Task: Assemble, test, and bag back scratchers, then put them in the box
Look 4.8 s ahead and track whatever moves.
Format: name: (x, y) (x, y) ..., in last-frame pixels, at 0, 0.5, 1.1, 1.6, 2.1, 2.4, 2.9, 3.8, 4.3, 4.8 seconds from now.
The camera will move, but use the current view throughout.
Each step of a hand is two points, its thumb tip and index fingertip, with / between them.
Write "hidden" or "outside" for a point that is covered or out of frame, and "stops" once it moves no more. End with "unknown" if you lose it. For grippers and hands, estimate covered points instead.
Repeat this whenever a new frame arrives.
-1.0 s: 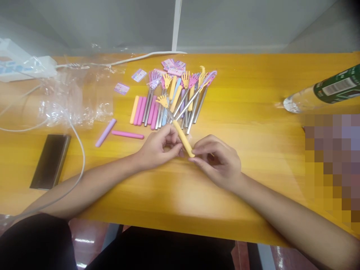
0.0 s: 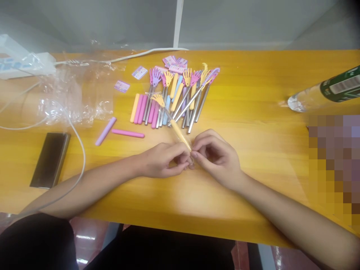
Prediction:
yellow back scratcher: (173, 124) (174, 117) (173, 113) (173, 116) (176, 114) (176, 115) (175, 114) (183, 118) stops
clear plastic bag: (169, 116) (169, 113) (170, 110) (170, 113) (172, 105) (174, 106) (173, 107) (181, 105) (179, 102) (180, 101)
left hand: (185, 166)/(180, 164) (184, 158)/(182, 153) (180, 145)/(185, 137) (183, 134)/(180, 125) (186, 146)/(187, 138) (186, 146)/(187, 139) (186, 143)/(185, 135) (186, 158)/(193, 144) (188, 156)/(194, 143) (186, 154)/(194, 142)
right hand: (191, 154)/(194, 153) (192, 160)/(194, 155) (193, 155)/(192, 151) (192, 160)/(190, 158) (192, 156)/(191, 154) (198, 155)/(193, 152) (189, 162)/(190, 158) (194, 150)/(198, 146) (188, 153)/(197, 159) (194, 153)/(198, 160)

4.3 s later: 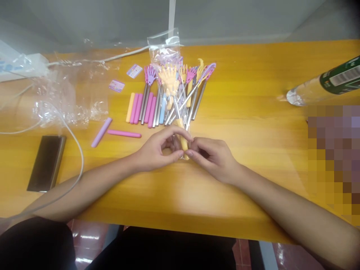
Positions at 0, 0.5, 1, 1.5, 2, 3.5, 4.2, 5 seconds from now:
yellow back scratcher: (178, 115) (178, 114) (184, 124) (193, 137) (193, 154) (198, 186) stops
clear plastic bag: (174, 100) (175, 99) (183, 112) (197, 125) (197, 144) (196, 178) (196, 181) (197, 182)
left hand: (185, 155)/(190, 142) (183, 153)/(191, 140) (181, 160)/(194, 146) (180, 166)/(193, 168) (178, 176)/(192, 185) (175, 138)/(181, 126) (176, 138)/(183, 129) (182, 143)/(184, 138)
right hand: (185, 153)/(195, 158) (192, 152)/(196, 159) (197, 143)/(201, 152) (234, 123)/(229, 144) (227, 119)/(224, 140) (192, 140)/(187, 139) (191, 140)/(187, 141) (191, 142)/(185, 144)

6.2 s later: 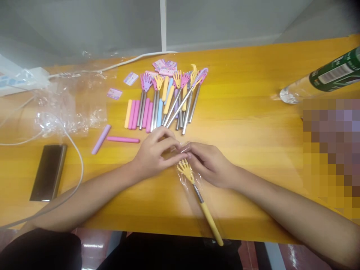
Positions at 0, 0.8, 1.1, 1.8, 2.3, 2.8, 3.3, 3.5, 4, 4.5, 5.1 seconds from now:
yellow back scratcher: (201, 200) (195, 201) (197, 203) (197, 204) (197, 201) (196, 199) (196, 198) (198, 197) (197, 198) (192, 202) (190, 204)
clear plastic bag: (198, 194) (193, 193) (194, 195) (194, 196) (194, 193) (194, 191) (193, 191) (194, 191) (194, 191) (189, 196) (187, 197)
left hand: (186, 155)/(181, 148) (178, 147)/(178, 150) (170, 133)/(168, 138) (168, 136)/(176, 143) (174, 141)/(179, 137) (176, 139)/(176, 136) (177, 141)/(181, 139) (177, 142)/(182, 139) (177, 141)/(180, 137) (182, 147)/(176, 143) (173, 139)/(175, 138)
right hand: (186, 155)/(181, 157) (182, 153)/(184, 161) (185, 154)/(185, 163) (185, 155)/(189, 165) (188, 152)/(183, 158) (188, 152)/(194, 142) (186, 150)/(181, 142) (185, 150)/(182, 143) (185, 150)/(184, 141) (200, 132)/(202, 137) (164, 73)/(166, 67)

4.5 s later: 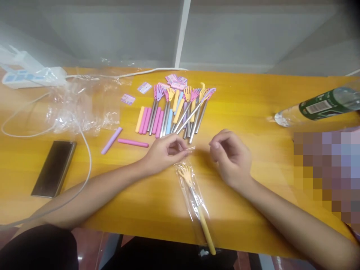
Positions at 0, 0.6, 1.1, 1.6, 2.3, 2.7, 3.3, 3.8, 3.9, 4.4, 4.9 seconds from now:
yellow back scratcher: (199, 206) (195, 209) (195, 208) (200, 207) (205, 205) (206, 205) (206, 204) (206, 207) (205, 207) stops
clear plastic bag: (196, 200) (193, 202) (193, 202) (198, 200) (202, 198) (204, 198) (203, 198) (203, 200) stops
pink label card: hidden (177, 81) (183, 71) (211, 130) (199, 137) (197, 139) (193, 144) (192, 146) (192, 147) (191, 150) (189, 153)
left hand: (191, 154)/(185, 150) (182, 146)/(184, 146) (182, 145)/(183, 145) (186, 145)/(185, 144) (182, 135)/(191, 141) (182, 134)/(191, 140) (184, 137)/(194, 140) (188, 145)/(194, 139) (187, 145)/(193, 138) (184, 145)/(189, 138) (185, 144)/(188, 138)
right hand: (210, 142)/(211, 147) (176, 85)/(177, 80) (183, 78)/(188, 75) (215, 129)/(225, 130) (203, 140)/(206, 139) (204, 140)/(204, 139) (204, 141)/(199, 140) (203, 145)/(194, 141) (202, 146)/(193, 142) (201, 147)/(190, 145) (199, 150)/(190, 148)

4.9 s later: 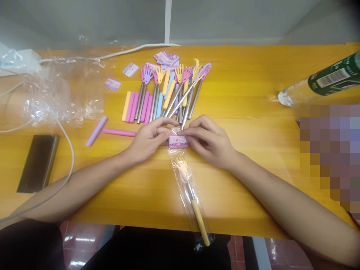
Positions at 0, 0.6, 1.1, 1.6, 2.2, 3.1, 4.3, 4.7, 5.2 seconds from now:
yellow back scratcher: (193, 200) (189, 193) (188, 195) (188, 196) (190, 195) (190, 192) (189, 194) (189, 190) (184, 189)
clear plastic bag: (190, 192) (186, 186) (186, 188) (186, 188) (188, 188) (188, 185) (188, 188) (187, 183) (184, 182)
pink label card: (178, 141) (175, 138) (175, 141) (174, 144) (179, 143) (181, 137) (183, 138) (182, 136) (181, 134)
left hand: (174, 132)/(178, 125) (171, 126)/(174, 123) (172, 128)/(176, 126) (174, 129)/(175, 125) (175, 132)/(180, 130) (173, 136)/(179, 131) (180, 144)/(178, 137) (178, 138)/(175, 126) (176, 136)/(172, 126)
right hand: (189, 138)/(179, 135) (191, 137)/(182, 134) (188, 145)/(173, 138) (187, 146)/(173, 140) (188, 136)/(188, 135) (192, 132)/(187, 133) (179, 145)/(179, 131) (184, 138)/(182, 126) (188, 135)/(182, 126)

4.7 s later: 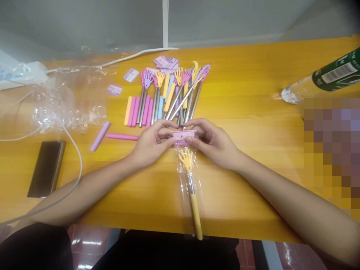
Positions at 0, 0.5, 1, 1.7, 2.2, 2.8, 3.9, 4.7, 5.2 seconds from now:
yellow back scratcher: (192, 193) (188, 191) (187, 197) (190, 195) (196, 213) (196, 175) outside outside outside
clear plastic bag: (191, 186) (187, 185) (186, 190) (188, 188) (193, 203) (192, 169) outside outside outside
pink label card: (183, 138) (182, 137) (182, 140) (183, 138) (184, 149) (171, 119) hidden outside outside
left hand: (179, 141)/(177, 129) (178, 139)/(174, 129) (182, 144)/(178, 135) (173, 133)/(174, 128) (177, 142)/(172, 141) (183, 152)/(178, 154) (182, 154)/(181, 164) (181, 158)/(182, 166) (180, 161)/(183, 168)
right hand: (186, 140)/(183, 128) (189, 137)/(183, 129) (185, 142)/(190, 142) (193, 128)/(194, 141) (184, 152)/(183, 141) (185, 185)/(183, 162) outside (289, 129)/(277, 132) (207, 119)/(219, 123)

